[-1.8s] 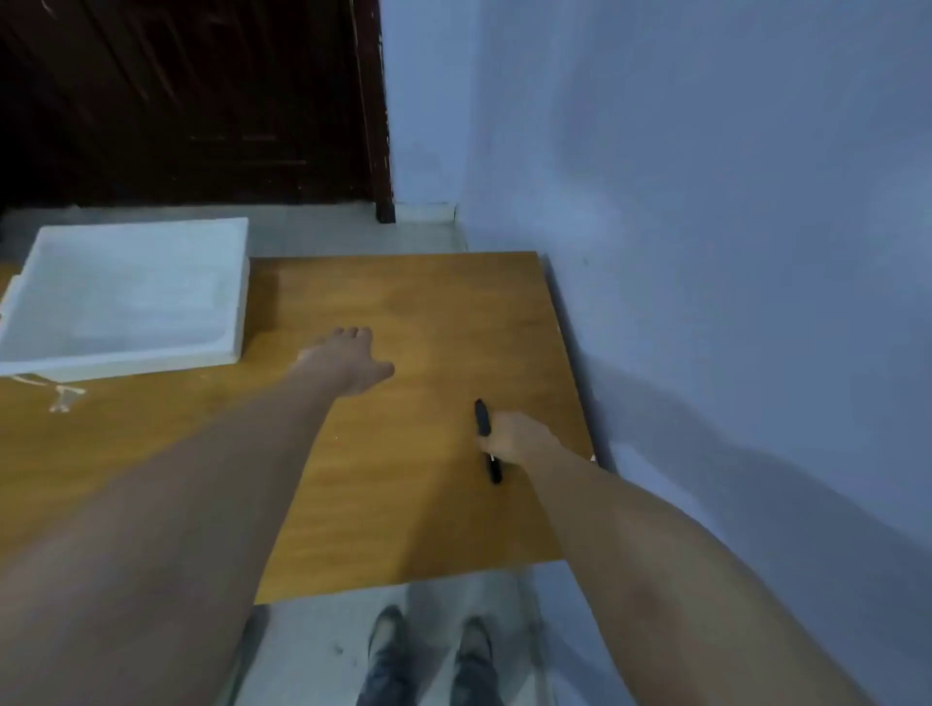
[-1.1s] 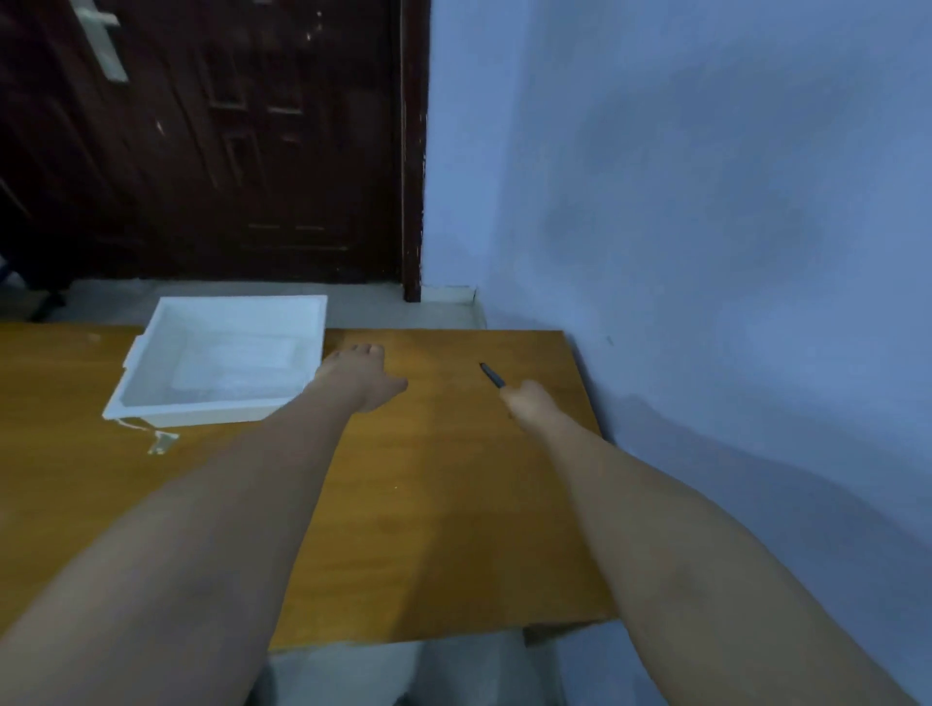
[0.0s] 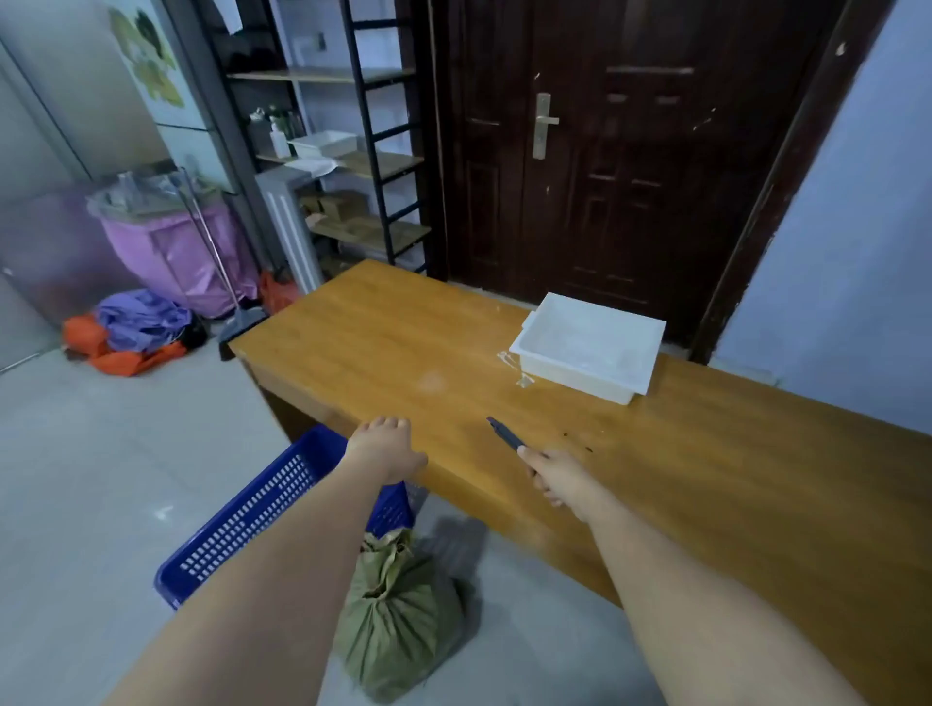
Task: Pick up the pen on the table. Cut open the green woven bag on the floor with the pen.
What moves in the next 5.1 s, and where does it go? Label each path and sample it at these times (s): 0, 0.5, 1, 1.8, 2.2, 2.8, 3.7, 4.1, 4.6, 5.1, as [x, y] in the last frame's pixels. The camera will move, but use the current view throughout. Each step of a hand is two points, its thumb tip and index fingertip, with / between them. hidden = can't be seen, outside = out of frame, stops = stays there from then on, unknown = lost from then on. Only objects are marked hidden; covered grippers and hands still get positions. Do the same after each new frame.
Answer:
black pen-shaped cutter: [513, 440] [431, 532] [428, 582] [398, 586] [393, 605] [399, 617] stops
left hand: [426, 450]/[405, 417] [355, 520]/[341, 521] [393, 566]/[382, 588] [384, 611]/[374, 623] [378, 616]/[383, 621] [377, 613]/[382, 612] [377, 607]/[382, 607] [377, 606]/[383, 608] [377, 608]/[383, 609] [375, 615]/[385, 611]
right hand: [520, 445]/[532, 477] [433, 544]/[428, 554] [423, 591]/[423, 595] [397, 588]/[398, 597] [390, 608]/[398, 619] [395, 620]/[405, 623] [401, 608]/[394, 623] [396, 604]/[404, 619] stops

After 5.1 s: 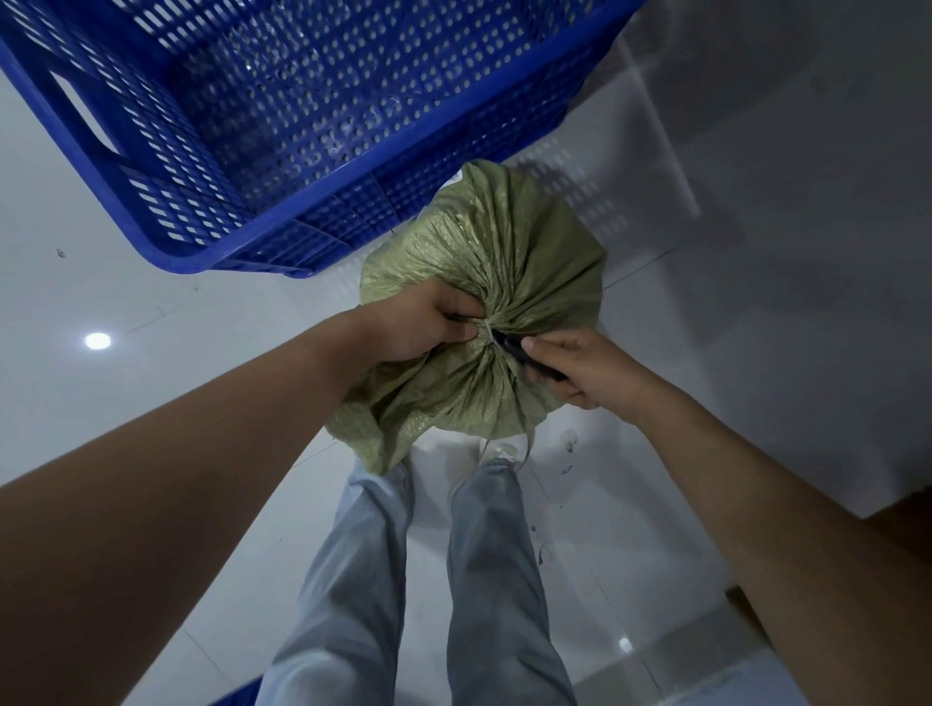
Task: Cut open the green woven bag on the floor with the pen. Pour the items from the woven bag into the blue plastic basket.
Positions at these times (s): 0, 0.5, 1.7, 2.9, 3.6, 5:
black pen-shaped cutter: [526, 357] [537, 372] [599, 356] [637, 405] outside hidden
green woven bag: [481, 303] [484, 306] [482, 306] [456, 329] hidden hidden
left hand: [473, 329]/[495, 328] [478, 330]/[501, 325] [485, 329]/[475, 315] [476, 281]/[464, 274] unknown
right hand: [520, 337]/[534, 375] [525, 346]/[544, 386] [594, 366]/[569, 333] [637, 418]/[621, 364] outside unknown

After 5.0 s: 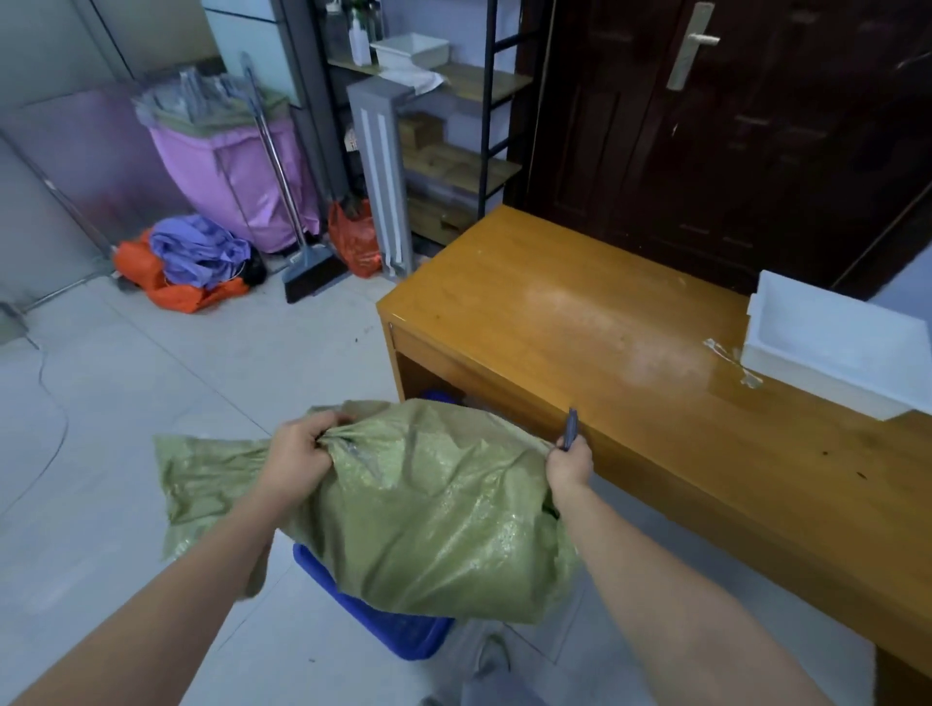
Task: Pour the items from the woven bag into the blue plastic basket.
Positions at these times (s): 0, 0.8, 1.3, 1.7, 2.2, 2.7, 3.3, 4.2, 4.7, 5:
black pen-shaped cutter: [569, 434] [573, 423] [480, 418] [456, 420] [512, 421] [538, 546] [539, 454] [443, 411] [453, 367] [459, 340]
green woven bag: [415, 507] [458, 458] [432, 454] [396, 453] [433, 462] [434, 478] [468, 451] [394, 436] [402, 416] [395, 394]
left hand: [340, 449]/[369, 424] [378, 433]/[398, 431] [417, 465]/[427, 429] [435, 456]/[442, 451] [440, 446]/[444, 449] [449, 454]/[449, 457] [408, 431]/[413, 426] [385, 434]/[391, 438] [397, 383]/[408, 390] [393, 356]/[408, 359]
right hand: [560, 452]/[557, 447] [558, 430]/[552, 429] [472, 422]/[472, 428] [447, 428]/[444, 429] [492, 422]/[498, 432] [524, 516]/[540, 542] [520, 447]/[529, 445] [425, 421]/[433, 409] [438, 373]/[442, 365] [441, 347]/[450, 341]

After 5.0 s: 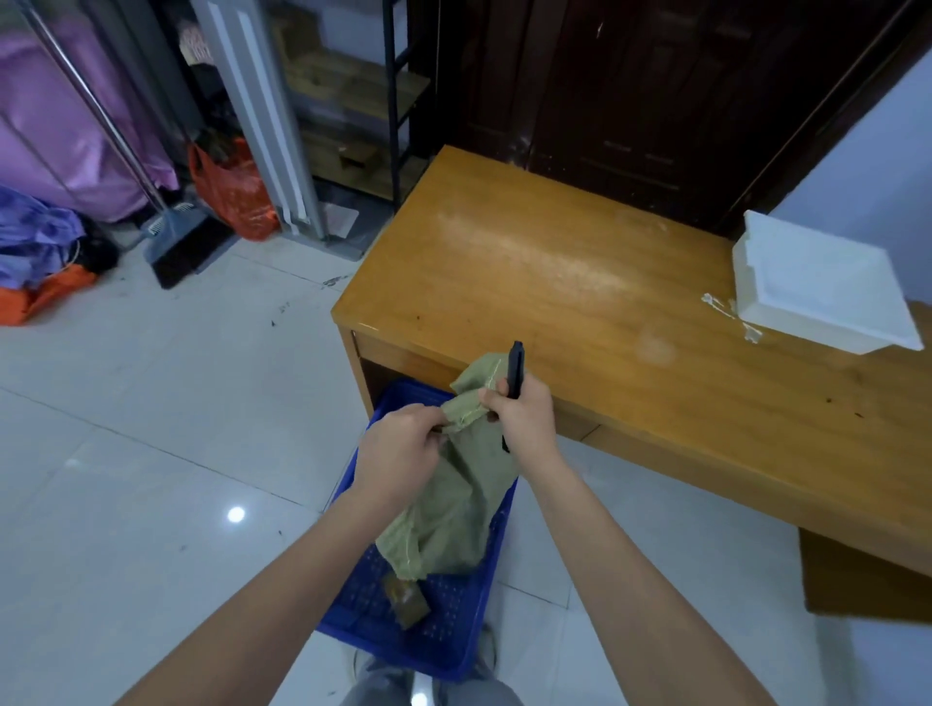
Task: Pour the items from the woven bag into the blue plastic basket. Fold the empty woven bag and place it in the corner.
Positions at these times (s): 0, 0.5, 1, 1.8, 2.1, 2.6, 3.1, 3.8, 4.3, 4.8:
black pen-shaped cutter: [514, 387] [526, 336] [551, 313] [601, 243] [616, 162] [888, 33] hidden hidden hidden hidden
green woven bag: [449, 480] [433, 466] [416, 459] [481, 371] [515, 386] [537, 387] [724, 592] hidden hidden hidden
left hand: [431, 428]/[448, 424] [408, 377]/[433, 361] [377, 316]/[408, 307] [418, 193]/[440, 183] [560, 103]/[602, 131] [602, 144]/[595, 103] unknown
right hand: [484, 394]/[508, 394] [495, 358]/[522, 365] [489, 338]/[540, 330] [529, 246]/[586, 252] [507, 191]/[546, 180] [706, 155]/[831, 121] unknown

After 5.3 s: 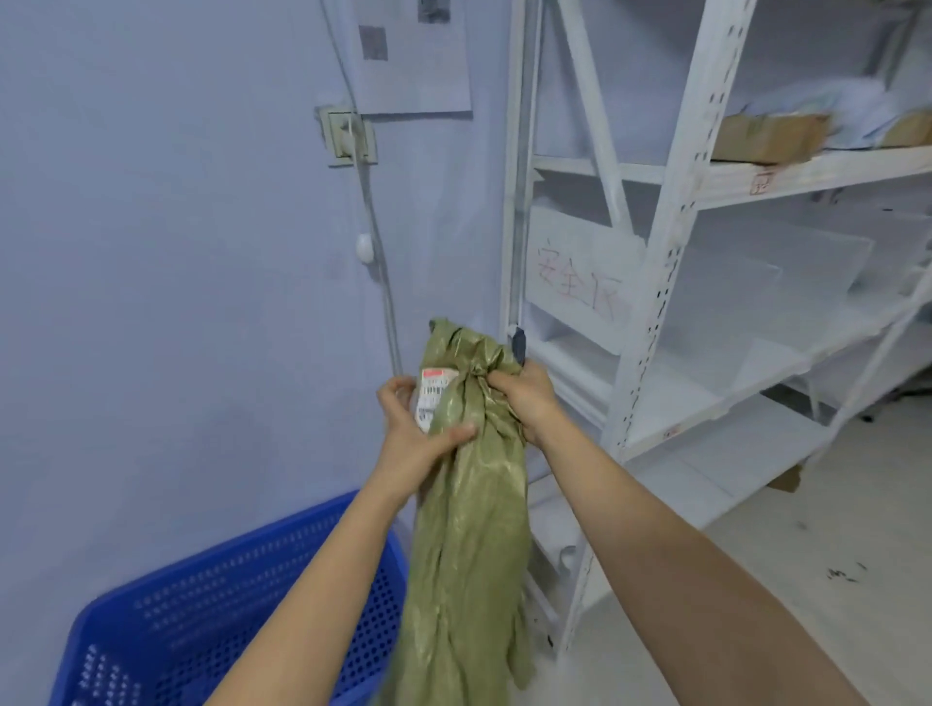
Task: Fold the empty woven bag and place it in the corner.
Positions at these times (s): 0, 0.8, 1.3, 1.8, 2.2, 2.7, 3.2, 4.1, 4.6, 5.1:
black pen-shaped cutter: [518, 348] [483, 369] [492, 418] [498, 456] [511, 496] [499, 530] [505, 542] [496, 576] [494, 573] [493, 535]
green woven bag: [469, 517] [455, 382] [466, 445] [474, 490] [485, 520] [489, 562] [487, 567] [481, 581] [481, 580] [480, 569]
left hand: [477, 415]/[416, 380] [450, 375]/[462, 387] unknown
right hand: [484, 385]/[481, 378] [467, 385]/[466, 392] unknown

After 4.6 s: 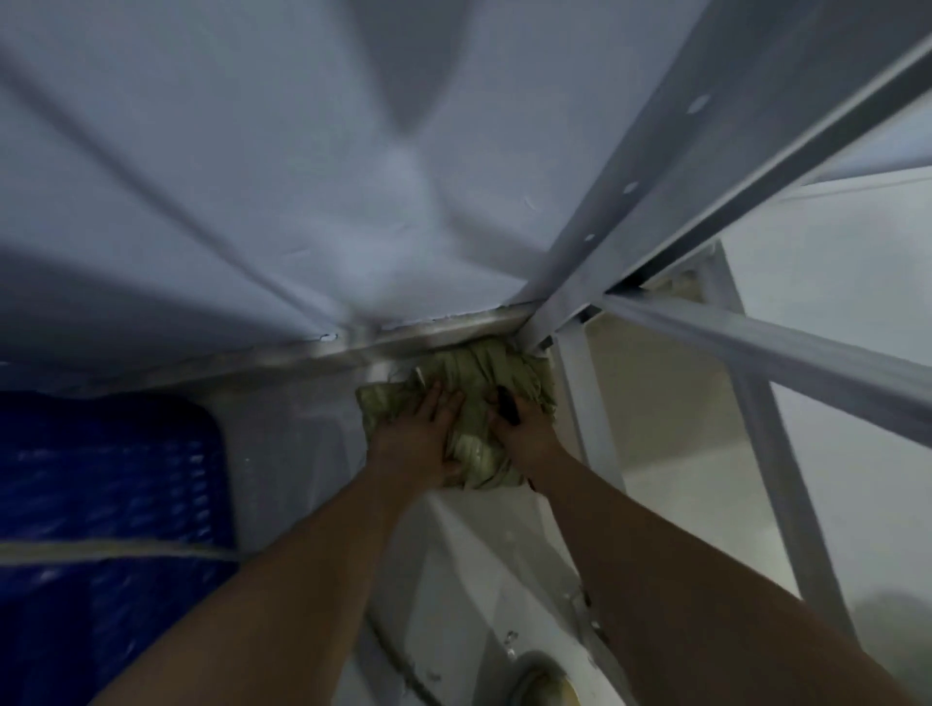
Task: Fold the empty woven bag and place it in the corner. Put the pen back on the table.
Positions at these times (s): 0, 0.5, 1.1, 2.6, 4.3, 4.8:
black pen-shaped cutter: [507, 406] [589, 441] hidden hidden hidden hidden
green woven bag: [463, 408] [462, 452] [462, 452] hidden hidden hidden
left hand: [466, 464]/[460, 386] [437, 609]/[414, 407] unknown
right hand: [481, 405]/[485, 398] [539, 439]/[525, 475] unknown

